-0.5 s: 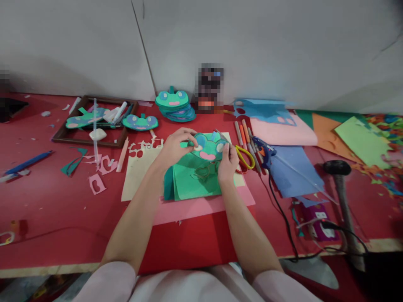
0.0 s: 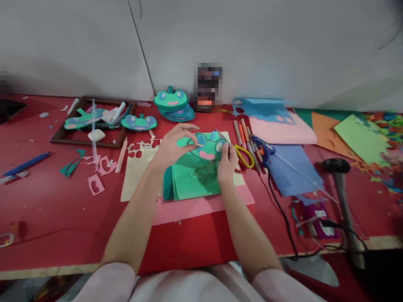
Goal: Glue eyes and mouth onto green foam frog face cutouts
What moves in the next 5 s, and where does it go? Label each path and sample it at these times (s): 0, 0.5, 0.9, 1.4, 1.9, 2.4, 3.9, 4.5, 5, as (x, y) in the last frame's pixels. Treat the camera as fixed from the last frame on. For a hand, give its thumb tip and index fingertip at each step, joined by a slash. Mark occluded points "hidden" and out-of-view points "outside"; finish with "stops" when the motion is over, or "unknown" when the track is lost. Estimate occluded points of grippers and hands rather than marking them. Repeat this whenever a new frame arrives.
green foam frog face: (208, 147) (208, 147) (206, 146) (202, 148) (198, 147) (197, 147) (202, 159) stops
small white foam eye: (197, 145) (196, 142) hidden hidden hidden hidden (193, 137) (196, 156) (197, 160)
blue hot glue gun: (263, 148) (263, 148) (263, 148) (263, 148) (263, 148) (263, 148) (263, 148) (264, 148) (292, 136)
left hand: (199, 145)/(197, 144) (199, 141)/(197, 141) (197, 145)/(195, 146) (196, 147)/(195, 146) (194, 145)/(193, 145) (193, 145)/(192, 145) (193, 137)/(193, 138) (196, 155)/(196, 151) (193, 158)/(194, 159)
right hand: (227, 144)/(222, 151) (226, 144)/(220, 151) (223, 144)/(219, 144) (209, 148)/(212, 146) (207, 149)/(207, 147) (207, 151)/(204, 147) (215, 151)/(218, 145) (267, 151)/(269, 156) (293, 145)/(290, 147)

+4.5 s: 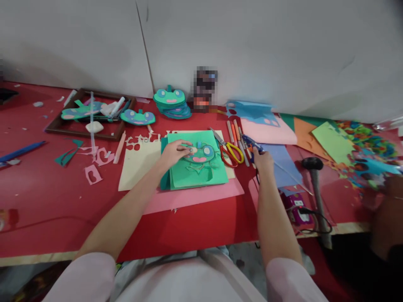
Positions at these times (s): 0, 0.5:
blue hot glue gun: (253, 146) (275, 135)
left hand: (192, 149)/(192, 145) (189, 153)/(190, 154)
right hand: (255, 149)/(257, 153) (276, 142)/(274, 145)

